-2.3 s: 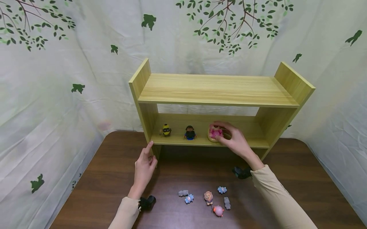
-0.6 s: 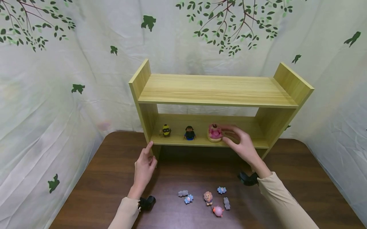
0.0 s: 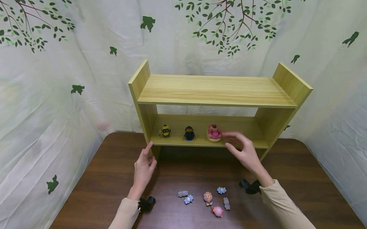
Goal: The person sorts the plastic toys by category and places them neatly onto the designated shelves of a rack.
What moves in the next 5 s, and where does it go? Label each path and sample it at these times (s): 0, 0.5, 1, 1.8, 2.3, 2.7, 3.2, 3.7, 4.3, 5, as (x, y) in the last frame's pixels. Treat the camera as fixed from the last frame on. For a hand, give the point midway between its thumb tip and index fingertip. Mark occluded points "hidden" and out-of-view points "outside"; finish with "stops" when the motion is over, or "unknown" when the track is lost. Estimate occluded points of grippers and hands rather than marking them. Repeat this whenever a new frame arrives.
small blue and white figurine: (221, 190) (221, 190) (221, 190) (221, 190) (221, 190) (221, 191) (221, 191) (221, 190) (220, 186) (221, 177)
right hand: (219, 140) (218, 151) (215, 162) (213, 180) (212, 187) (213, 189) (213, 190) (213, 190) (212, 186) (213, 177)

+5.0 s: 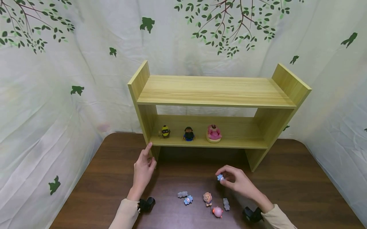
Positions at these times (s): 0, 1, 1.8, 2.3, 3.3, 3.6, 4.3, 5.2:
small blue and white figurine: (220, 177) (224, 166) (227, 158) (230, 151) (234, 142) (235, 139) (235, 136) (235, 135)
right hand: (213, 178) (217, 166) (221, 159) (223, 152) (229, 141) (228, 139) (228, 135) (228, 135)

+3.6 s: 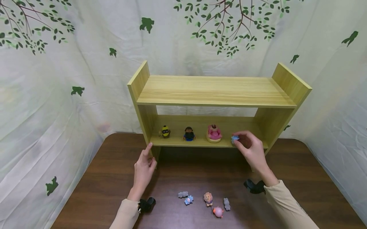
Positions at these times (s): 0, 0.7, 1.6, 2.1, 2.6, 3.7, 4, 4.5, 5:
right hand: (228, 138) (229, 134) (228, 135) (231, 134) (235, 135) (231, 150) (229, 156) (224, 165) (219, 177)

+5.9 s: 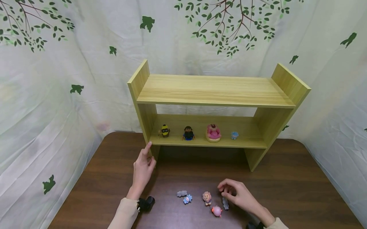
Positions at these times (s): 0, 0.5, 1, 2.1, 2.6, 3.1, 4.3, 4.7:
small gray figurine: (225, 204) (225, 204) (225, 202) (220, 196) (219, 195) (219, 192) (220, 177) (222, 173)
right hand: (214, 191) (214, 197) (214, 200) (212, 193) (213, 193) (212, 192) (215, 175) (217, 172)

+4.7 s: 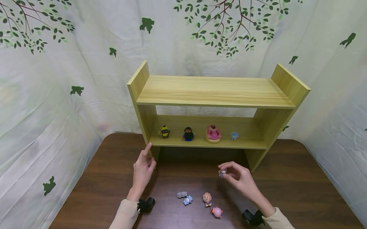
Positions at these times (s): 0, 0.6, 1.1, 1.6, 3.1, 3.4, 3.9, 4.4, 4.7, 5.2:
small gray figurine: (222, 174) (228, 168) (234, 162) (239, 155) (251, 138) stops
right hand: (217, 172) (221, 166) (227, 160) (233, 153) (244, 137) (244, 135) (244, 136) (243, 136) (244, 135) (248, 134)

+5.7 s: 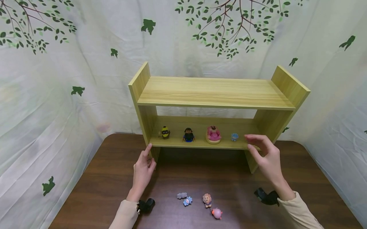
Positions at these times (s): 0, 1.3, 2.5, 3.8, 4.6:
right hand: (242, 142) (214, 171) (203, 194) (199, 201) (200, 197)

